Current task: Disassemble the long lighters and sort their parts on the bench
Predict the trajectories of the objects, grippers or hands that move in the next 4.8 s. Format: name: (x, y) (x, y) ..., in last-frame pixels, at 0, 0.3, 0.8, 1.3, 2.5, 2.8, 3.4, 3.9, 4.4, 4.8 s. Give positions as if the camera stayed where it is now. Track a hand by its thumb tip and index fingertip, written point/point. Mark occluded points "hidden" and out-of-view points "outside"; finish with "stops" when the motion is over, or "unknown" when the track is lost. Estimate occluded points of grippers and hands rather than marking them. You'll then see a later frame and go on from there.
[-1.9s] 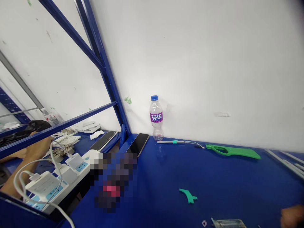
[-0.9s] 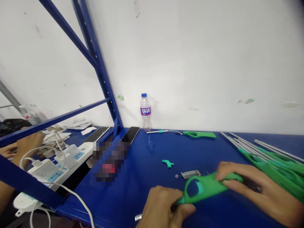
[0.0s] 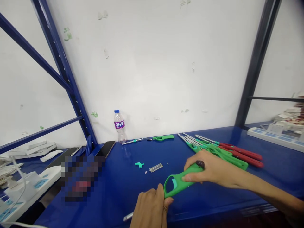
green long lighter body: (183, 181) (191, 201) (172, 189) (166, 190) (176, 190) (174, 187) stops
teal plastic trigger: (174, 184) (182, 211) (170, 188) (167, 190) (167, 189) (167, 187) (167, 188) (167, 188) (167, 188) (162, 180)
metal nozzle tube with teal collar: (129, 217) (125, 207) (121, 195) (119, 196) (126, 195) stops
small purple-handled screwdriver: (200, 165) (222, 191) (188, 194) (177, 194) (194, 194) (193, 191) (193, 188) stops
right hand: (182, 179)/(188, 181) (197, 207)/(190, 196) (175, 206)/(169, 184) (165, 199)/(168, 187) (181, 186)/(178, 187) (181, 186)/(177, 185) (182, 183)/(177, 183) (183, 183)/(176, 184) stops

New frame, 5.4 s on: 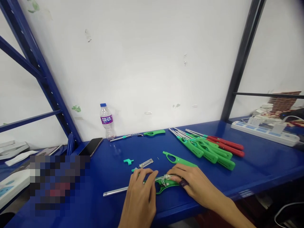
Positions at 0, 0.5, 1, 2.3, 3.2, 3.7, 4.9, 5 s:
green long lighter body: (165, 184) (169, 185) (171, 187) (170, 188) (163, 189) (162, 188) (164, 175) (164, 157)
clear fuel tank: (170, 177) (170, 175) (170, 176) (170, 175) (168, 169) stops
metal nozzle tube with teal collar: (116, 191) (120, 190) (121, 191) (120, 192) (133, 189) (138, 185) (125, 141) (126, 141)
small purple-handled screwdriver: (183, 182) (185, 184) (184, 183) (185, 185) (187, 192) (186, 190) (192, 176) (187, 160)
left hand: (152, 179)/(159, 171) (157, 177)/(164, 176) (149, 181)/(164, 173) (156, 177)/(162, 178) (133, 190)/(142, 184) (131, 187)/(143, 182) (129, 143)/(128, 139) (127, 143)/(127, 138)
right hand: (176, 176)/(167, 178) (173, 177)/(167, 174) (189, 181)/(168, 173) (182, 176)/(166, 171) (170, 192)/(168, 185) (171, 191)/(170, 187) (172, 178)/(174, 174) (171, 160)/(172, 157)

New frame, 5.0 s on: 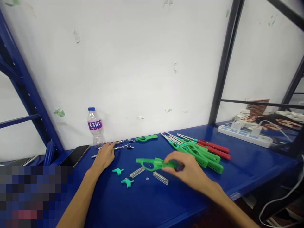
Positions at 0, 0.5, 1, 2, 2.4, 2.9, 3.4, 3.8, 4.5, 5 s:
green long lighter body: (157, 165) (150, 139) stops
green lighter casing cover: (173, 167) (173, 170) (157, 147) (149, 144) (150, 141) stops
small purple-handled screwdriver: (179, 167) hidden hidden hidden hidden hidden hidden hidden hidden (162, 182)
green long lighter: hidden hidden hidden hidden hidden hidden hidden hidden (178, 151) (148, 174)
left hand: (117, 150)/(117, 146) (116, 152)/(115, 146) (114, 153)/(115, 146) (113, 150)/(114, 142) (115, 150)/(112, 147) (118, 149)/(115, 146) (130, 150)/(128, 147) (173, 169)/(166, 168) (149, 157)/(149, 160) (143, 171)/(149, 168)
right hand: (163, 168)/(164, 164) (166, 160)/(167, 152) (162, 148)/(163, 145) (154, 145)/(154, 140) (159, 139)/(159, 135) (166, 140)/(168, 136) (164, 142)/(166, 137) (164, 142)/(165, 138) (164, 137)/(166, 134) (149, 176)/(150, 178)

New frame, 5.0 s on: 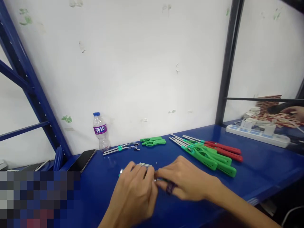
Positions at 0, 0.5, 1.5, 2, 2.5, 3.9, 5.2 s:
small purple-handled screwdriver: (170, 187) (188, 164) (181, 174) (174, 182) (177, 181) (180, 177) (181, 175)
green long lighter: (155, 179) (156, 190) (157, 212) stops
right hand: (156, 182)/(157, 183) (187, 142)/(194, 170) (174, 161)/(187, 177) (168, 166)/(173, 173) (174, 174)/(176, 171) (181, 167)/(176, 172) (179, 164)/(173, 164)

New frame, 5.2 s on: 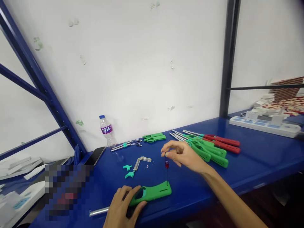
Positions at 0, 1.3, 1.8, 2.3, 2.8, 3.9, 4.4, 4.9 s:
right hand: (164, 154)/(162, 155) (164, 157)/(164, 154) (161, 155)/(159, 154) (162, 158)/(161, 161) (163, 154)/(158, 155) (162, 161)/(162, 159) (161, 158)/(158, 155) (161, 167)/(164, 161)

